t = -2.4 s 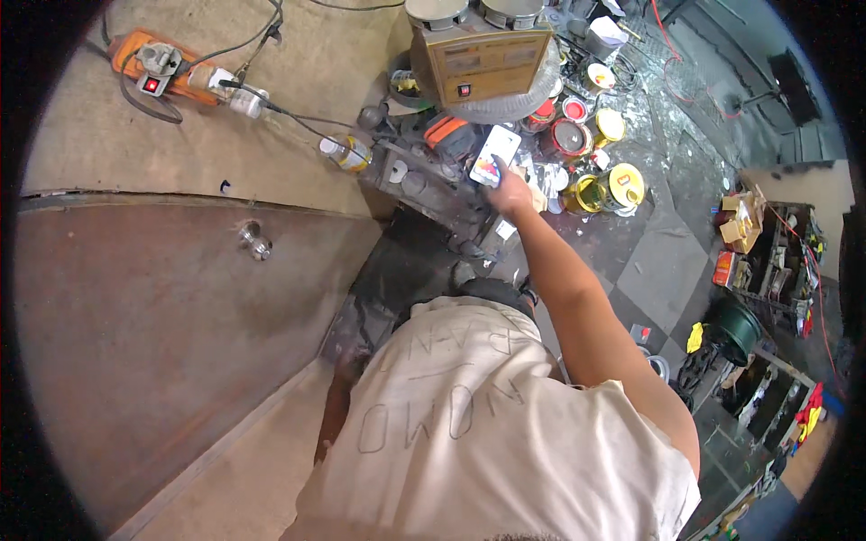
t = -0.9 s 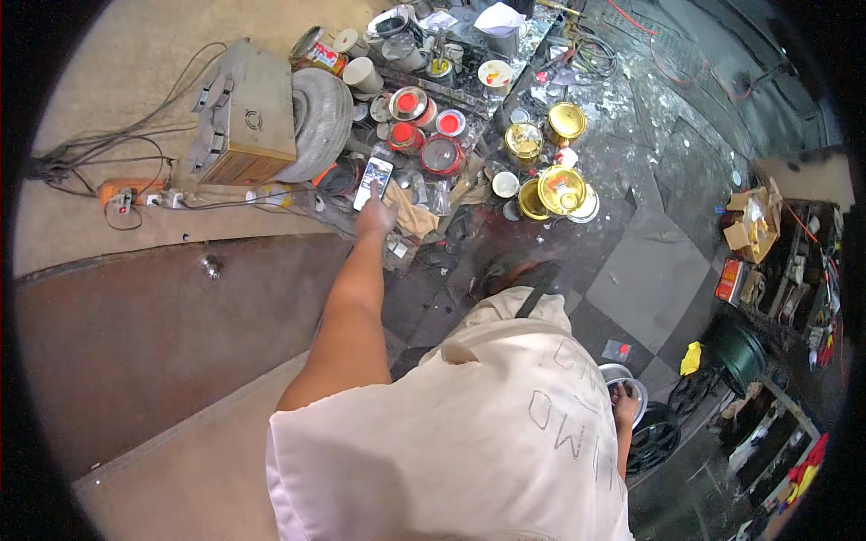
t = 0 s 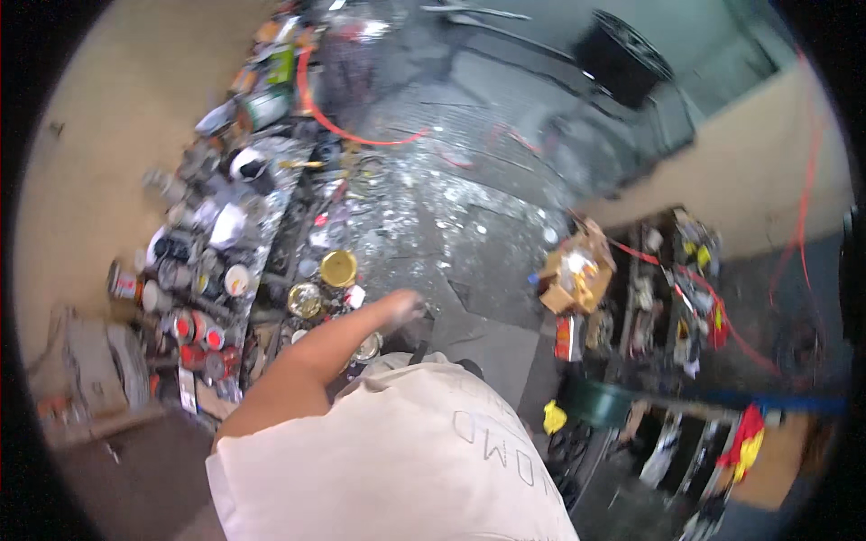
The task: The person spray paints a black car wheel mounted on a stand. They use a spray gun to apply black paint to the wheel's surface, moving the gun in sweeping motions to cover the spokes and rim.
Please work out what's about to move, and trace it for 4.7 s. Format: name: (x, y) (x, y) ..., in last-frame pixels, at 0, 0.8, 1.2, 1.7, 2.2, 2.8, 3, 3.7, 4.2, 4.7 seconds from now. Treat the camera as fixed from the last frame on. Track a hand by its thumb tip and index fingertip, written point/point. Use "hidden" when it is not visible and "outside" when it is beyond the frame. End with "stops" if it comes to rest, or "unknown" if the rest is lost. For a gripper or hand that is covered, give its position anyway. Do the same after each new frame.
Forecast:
metal spray gun with paint cup: hidden (323, 2) (323, 2) (323, 2) (323, 2) outside outside outside (573, 22) (660, 42)
left hand: (420, 317)/(423, 307) (259, 366)/(265, 374) (121, 437)/(128, 427) (115, 442)/(118, 424) (166, 420)/(176, 438) (341, 311)/(340, 318) (332, 307)/(328, 307) (335, 281)/(336, 283) (409, 202)/(405, 210) (547, 65)/(543, 67)
right hand: (522, 410)/(522, 408) (552, 136)/(550, 142) (456, 173)/(444, 167) (503, 195)/(503, 188) (368, 56)/(376, 58) (338, 8)/(352, 13) (356, 6)/(361, 9) outside (553, 50)/(548, 52) (647, 67)/(651, 65)

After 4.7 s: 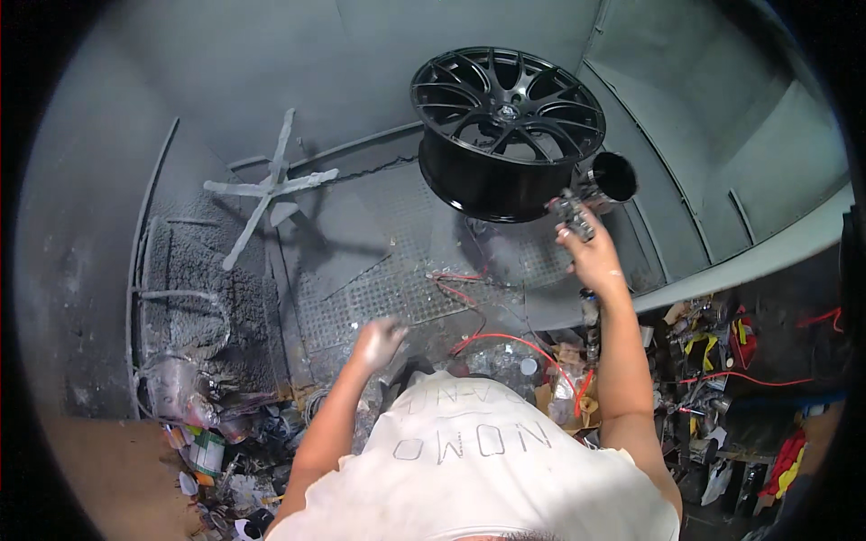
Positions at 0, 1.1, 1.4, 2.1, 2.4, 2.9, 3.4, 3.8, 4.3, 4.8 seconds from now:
metal spray gun with paint cup: (580, 208) (555, 29) (613, 105) (612, 255) (611, 275) (518, 239) (587, 270) (608, 216) (575, 66) (606, 83)
left hand: (402, 329)/(401, 324) (491, 94)/(493, 84) (498, 119)/(504, 111) (487, 295)/(496, 315) (460, 311)/(464, 327) (449, 301)/(451, 309) (427, 307)/(431, 306) (443, 261)/(439, 263) (466, 236)/(467, 239) (460, 234)/(467, 237)
right hand: (563, 232)/(566, 205) (564, 81)/(572, 77) (610, 148)/(617, 147) (591, 288)/(599, 280) (589, 304)/(600, 293) (496, 288)/(511, 270) (564, 302)/(583, 290) (584, 268)/(591, 250) (585, 132)/(589, 136) (608, 134)/(614, 133)

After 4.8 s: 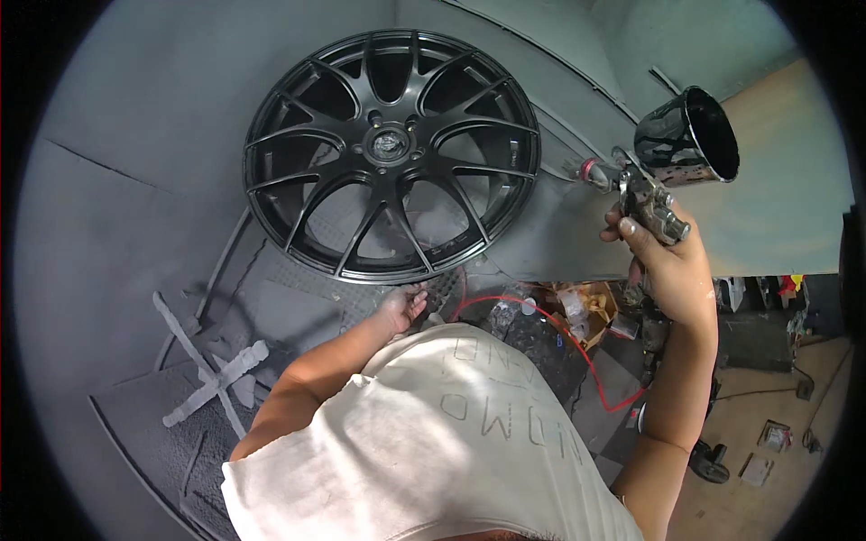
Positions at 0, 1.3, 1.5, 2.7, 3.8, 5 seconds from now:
metal spray gun with paint cup: (647, 189) (562, 171) (579, 126) (607, 134) (582, 148) (528, 186)
black spoked car wheel: (388, 146) (387, 149) (387, 149) (375, 152) (366, 155) (368, 153)
left hand: (415, 287)/(422, 285) (398, 290)/(404, 287) (385, 292)/(390, 290) (344, 284)/(368, 285) (314, 270)/(328, 267) (311, 267)/(327, 260)
right hand: (622, 221)/(617, 195) (551, 204)/(545, 170) (558, 160)/(554, 132) (584, 160)/(587, 127) (559, 175)/(568, 141) (508, 225)/(501, 190)

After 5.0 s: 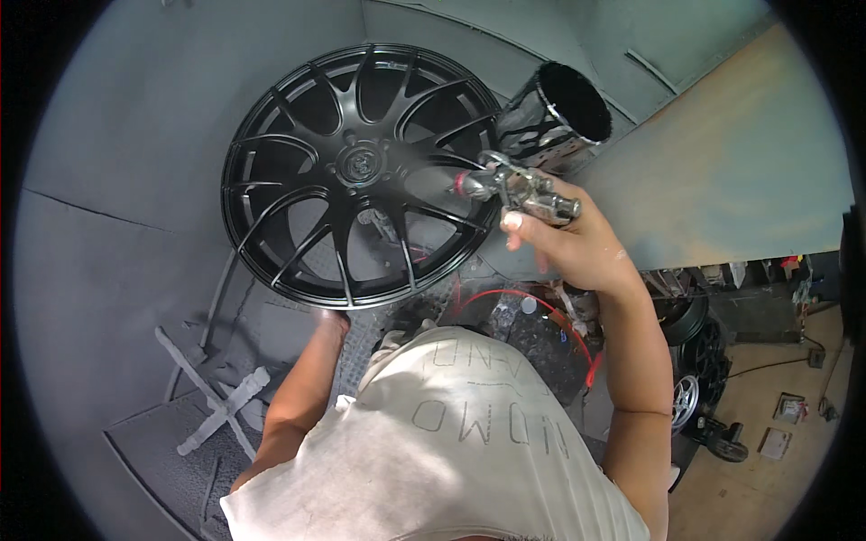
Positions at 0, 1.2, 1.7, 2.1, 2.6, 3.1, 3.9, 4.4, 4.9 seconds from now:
metal spray gun with paint cup: (525, 181) (560, 155) (535, 186) (594, 142) (602, 218) (545, 227) (545, 195) (515, 296) (525, 229)
left hand: (312, 284)/(327, 276) (343, 299)/(363, 295) (308, 280)/(316, 275) (347, 302)/(356, 292) (339, 288)/(348, 284) (349, 289)/(355, 286) (363, 292)/(371, 286) (383, 291)/(388, 287) (350, 292)/(357, 287)
right hand: (509, 222)/(498, 187) (537, 182)/(549, 144) (519, 232)/(509, 189) (569, 171)/(577, 136) (594, 262)/(580, 221) (544, 278)/(522, 225) (539, 242)/(527, 193) (525, 348)/(501, 294) (523, 276)/(504, 227)

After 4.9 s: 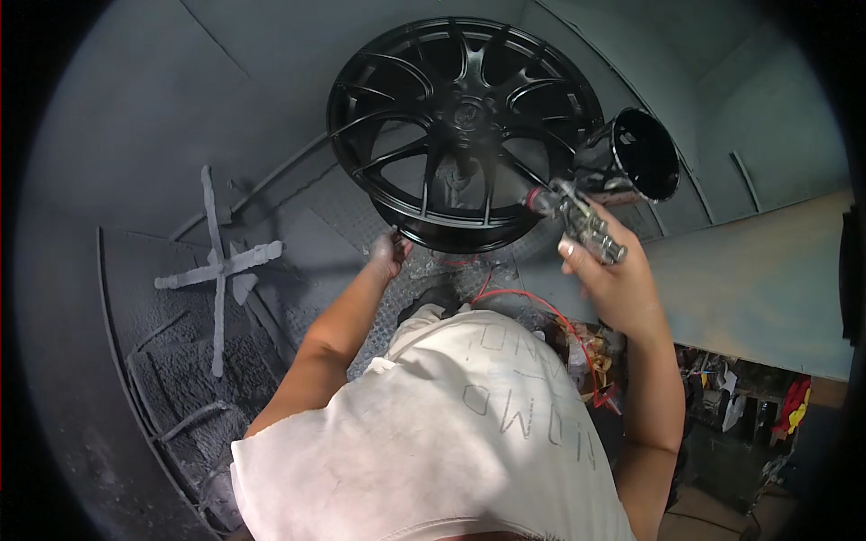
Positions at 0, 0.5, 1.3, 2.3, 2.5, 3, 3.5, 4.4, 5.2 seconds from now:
metal spray gun with paint cup: (585, 211) (583, 224) (572, 231) (586, 202) (569, 218) (574, 222) (537, 275) (610, 301) (586, 118)
left hand: (395, 228)/(404, 228) (438, 251)/(442, 253) (432, 247)/(439, 252) (423, 246)/(431, 250) (395, 229)/(403, 230) (438, 248)/(443, 252) (434, 252)/(434, 253) (431, 329)/(429, 339) (388, 287)/(382, 287)
right hand: (566, 248)/(567, 204) (561, 266)/(571, 213) (556, 272)/(562, 225) (568, 237)/(573, 196) (552, 259)/(557, 217) (557, 263)/(565, 220) (530, 324)/(526, 263) (591, 315)/(597, 300) (571, 153)/(558, 125)

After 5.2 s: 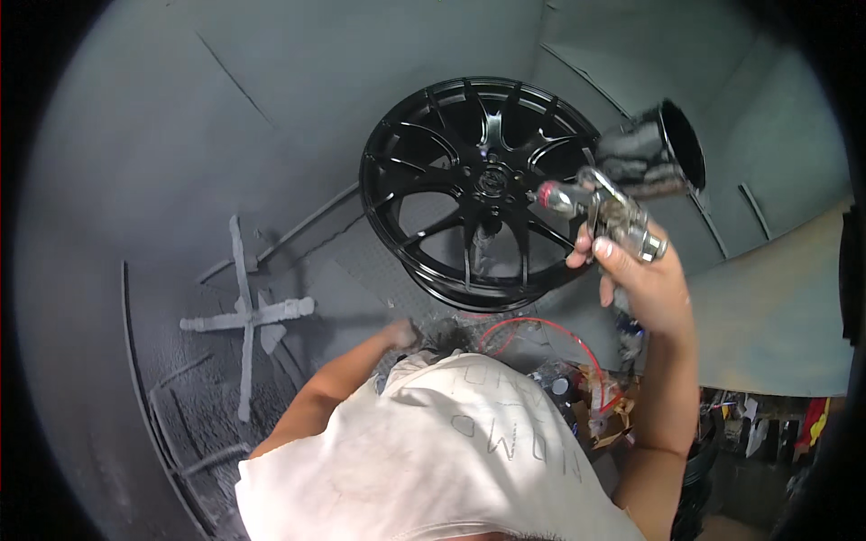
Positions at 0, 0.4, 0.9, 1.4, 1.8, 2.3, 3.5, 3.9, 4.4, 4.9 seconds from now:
metal spray gun with paint cup: (612, 204) (504, 94) (522, 99) (473, 142) (472, 152) (505, 112) (491, 113) (461, 150) (486, 110) (458, 152)
left hand: (418, 341)/(411, 341) (396, 262)/(402, 265) (406, 221)/(411, 220) (421, 273)/(424, 272) (439, 295)/(440, 296) (409, 255)/(412, 255) (412, 260)/(417, 262) (421, 271)/(424, 273) (439, 303)/(443, 304) (417, 262)/(421, 267)
right hand: (598, 242)/(586, 210) (486, 123)/(490, 113) (500, 129)/(506, 110) (460, 184)/(467, 142) (461, 190)/(460, 153) (488, 141)/(491, 116) (477, 147)/(482, 119) (453, 186)/(447, 149) (471, 138)/(473, 116) (446, 187)/(446, 147)

